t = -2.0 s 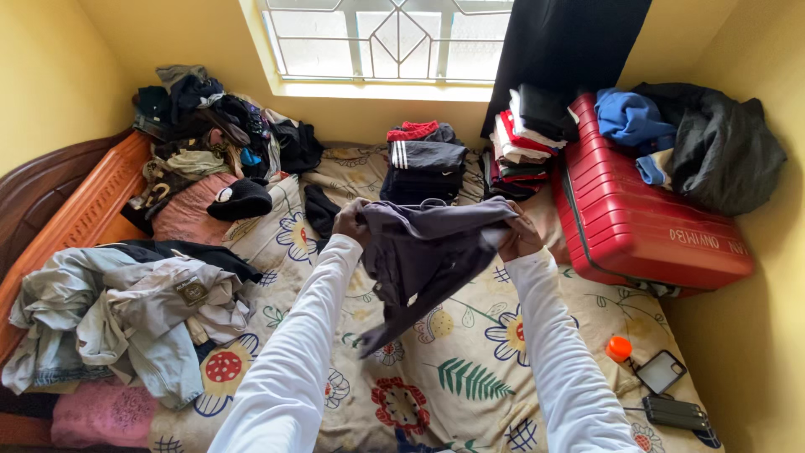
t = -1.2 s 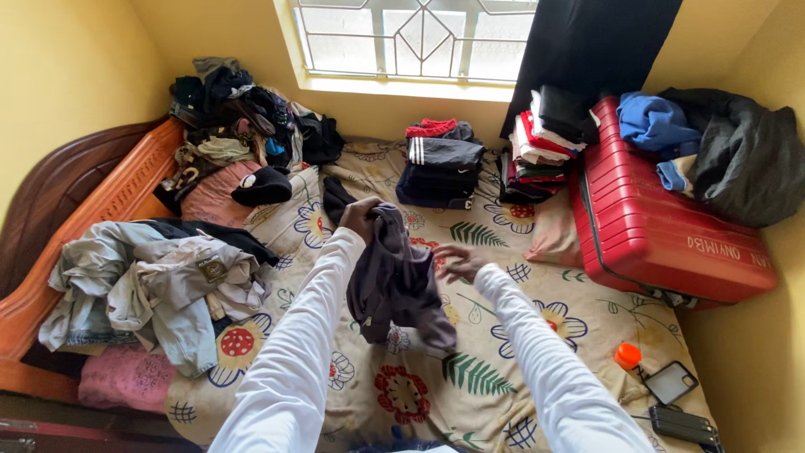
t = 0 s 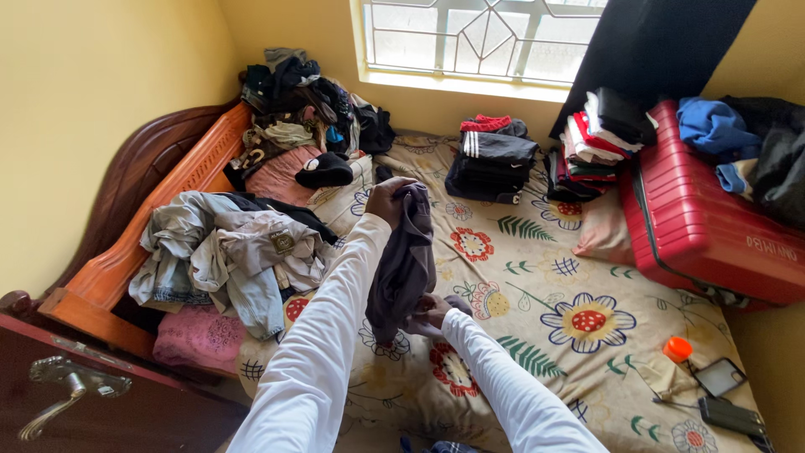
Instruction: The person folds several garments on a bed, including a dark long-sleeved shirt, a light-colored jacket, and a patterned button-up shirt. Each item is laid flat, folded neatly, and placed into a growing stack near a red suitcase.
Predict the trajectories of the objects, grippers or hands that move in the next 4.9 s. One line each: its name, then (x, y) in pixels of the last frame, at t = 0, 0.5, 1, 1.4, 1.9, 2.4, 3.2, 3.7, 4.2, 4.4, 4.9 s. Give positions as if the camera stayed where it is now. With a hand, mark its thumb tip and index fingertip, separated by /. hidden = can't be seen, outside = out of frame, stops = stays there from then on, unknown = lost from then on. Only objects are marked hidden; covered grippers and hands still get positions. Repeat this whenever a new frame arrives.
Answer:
dark purple-grey long-sleeved shirt: (402, 264) (454, 258) (478, 273) (497, 307) (479, 328) (470, 316) (470, 280) (463, 289) (477, 293) (481, 297) (485, 292)
left hand: (411, 194)/(415, 180) (377, 213)/(382, 207) (375, 215)/(387, 205) (399, 256)/(402, 257) (426, 246)/(428, 244) (423, 244)/(422, 243) (444, 295)/(432, 279) (389, 313)/(374, 298) (440, 335)/(441, 317) (446, 354)/(442, 336) (434, 338)/(428, 330)
right hand: (408, 317)/(405, 301) (562, 210)/(565, 208) (579, 256)/(584, 242) (614, 307)/(611, 305) (566, 278)/(568, 280) (537, 264)/(541, 266) (504, 296)/(522, 288) (507, 316)/(521, 308) (463, 315)/(461, 322) (449, 321)/(452, 324) (456, 284)/(465, 284)

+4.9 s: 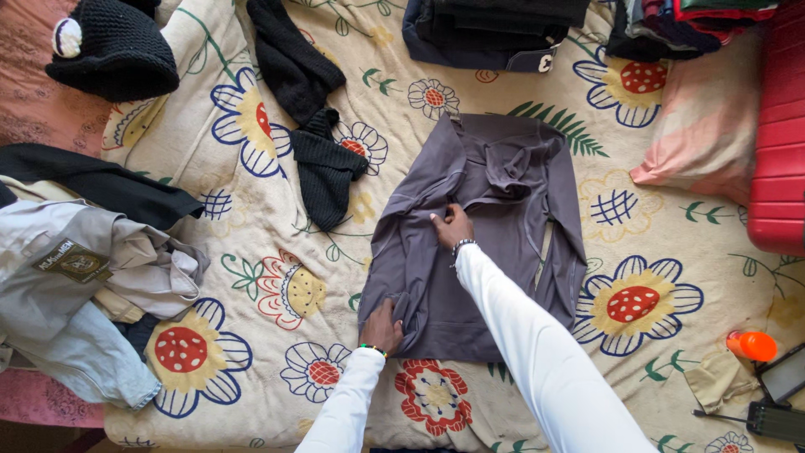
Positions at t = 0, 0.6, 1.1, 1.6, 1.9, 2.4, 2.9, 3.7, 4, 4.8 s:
dark purple-grey long-sleeved shirt: (478, 233) (483, 250) (487, 262) (480, 265) (480, 255) (467, 243) (472, 234) (508, 251) stops
left hand: (400, 321)/(392, 305) (431, 287)/(424, 271) (541, 248)/(529, 231) (507, 225)/(488, 221) (487, 250)/(484, 229) (412, 262)/(403, 243) (410, 318)/(374, 300) (545, 382)/(535, 352) (531, 359)/(534, 329) (490, 236)/(475, 228)
right hand: (432, 215)/(446, 209) (532, 270)/(540, 265) (579, 333)/(593, 326) (478, 371)/(477, 337) (480, 371)/(470, 342) (475, 268)/(475, 255) (405, 211)/(415, 185) (543, 210)/(551, 186) (536, 217)/(562, 193) (526, 249)/(525, 235)

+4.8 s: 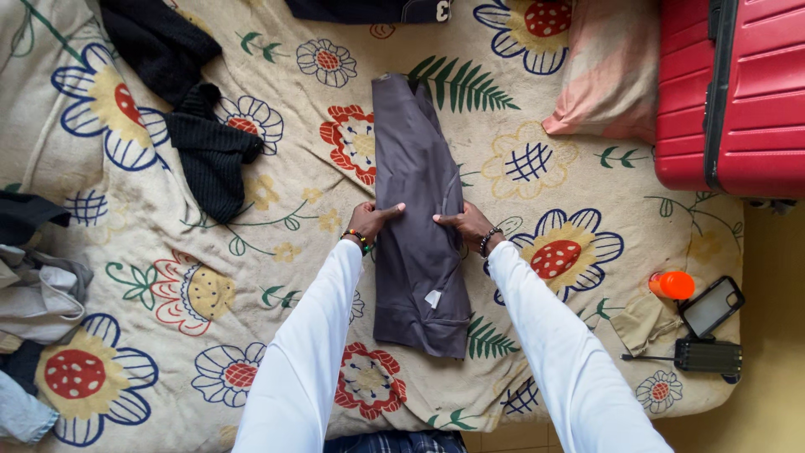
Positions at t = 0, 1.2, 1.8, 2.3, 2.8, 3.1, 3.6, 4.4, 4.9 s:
dark purple-grey long-sleeved shirt: (419, 214) (413, 242) (413, 236) (406, 226) (412, 231) (415, 229) (415, 192) (410, 286) (408, 285)
left hand: (400, 207)/(388, 199) (392, 292)/(377, 291) (396, 278)/(377, 273) (399, 259)/(371, 242) (405, 239)/(378, 212) (398, 227)/(372, 225) (386, 202)/(374, 202) (381, 303)/(380, 316) (399, 290)/(392, 262)
right hand: (435, 216)/(437, 201) (442, 284)/(446, 275) (415, 219)/(435, 200) (411, 218)/(426, 186) (419, 204)/(440, 171) (438, 213)/(459, 207) (449, 215)/(451, 200) (443, 294)/(451, 305) (413, 292)/(417, 266)

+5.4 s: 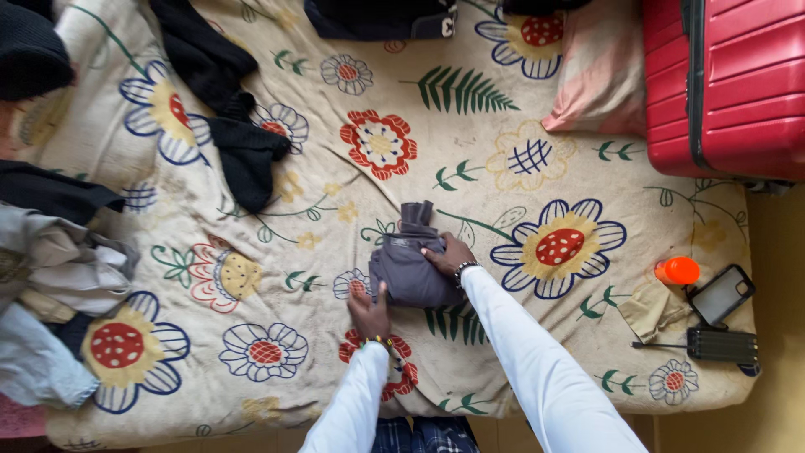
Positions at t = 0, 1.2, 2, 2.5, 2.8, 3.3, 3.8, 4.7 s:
dark purple-grey long-sleeved shirt: (413, 267) (450, 312) (593, 162) outside outside outside outside outside
left hand: (385, 283)/(359, 286) (456, 326)/(391, 258) (605, 165)/(540, 104) outside outside outside outside (430, 154)/(396, 137)
right hand: (423, 251)/(441, 235) (487, 321)/(476, 305) (637, 186)/(616, 173) outside outside outside outside (472, 152)/(464, 129)

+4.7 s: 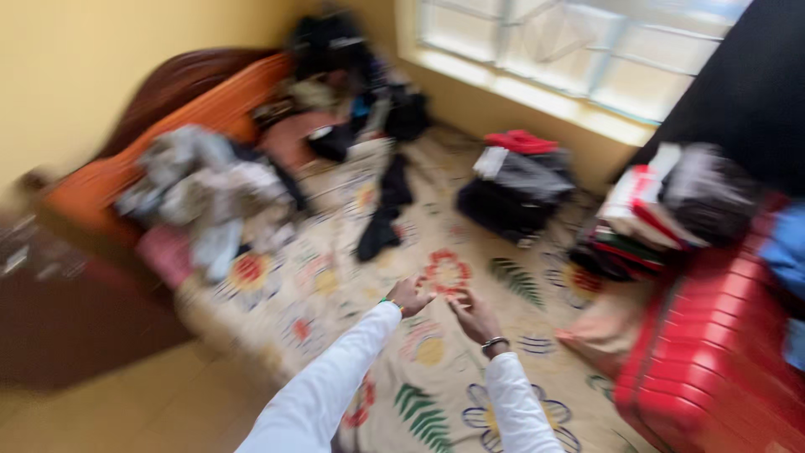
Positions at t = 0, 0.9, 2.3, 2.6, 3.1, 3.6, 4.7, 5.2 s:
light beige-grey jacket: (233, 201) (233, 201) (215, 199) (184, 207) (183, 244) (294, 322) (399, 354) (396, 316)
left hand: (433, 295)/(424, 278) (204, 357)/(196, 343) (144, 257)/(136, 246) (162, 231)/(165, 205) (189, 240)/(194, 233) (250, 227)/(257, 221) (339, 221)/(328, 225) (432, 172)/(425, 170)
right hand: (448, 300)/(455, 291) (214, 377)/(234, 364) (221, 216)/(222, 204) (194, 237)/(187, 225) (202, 241)/(219, 229) (401, 303)/(406, 291) (577, 334)/(579, 331) (463, 199)/(494, 185)

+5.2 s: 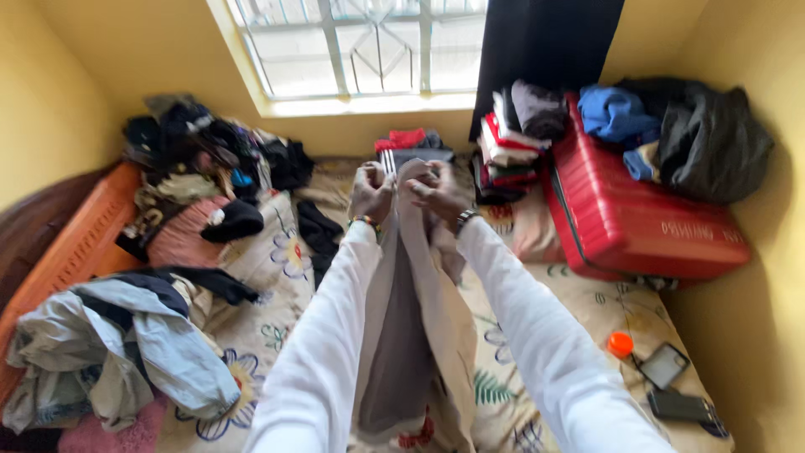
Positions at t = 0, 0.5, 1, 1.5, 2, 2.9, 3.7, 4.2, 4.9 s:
light beige-grey jacket: (413, 308) (387, 317) (389, 324) (393, 316) stops
left hand: (384, 178)/(375, 180) (363, 370)/(358, 368) (383, 397)/(375, 396) (392, 381)/(383, 381) (395, 393)/(399, 369) (409, 374)/(394, 368) (414, 369)/(398, 362) (414, 373)/(395, 365) (414, 378)/(403, 368)
right hand: (415, 188)/(429, 167) (424, 374)/(427, 373) (396, 408)/(404, 405) (409, 386)/(418, 385) (417, 371)/(417, 365) (423, 377)/(425, 369) stops

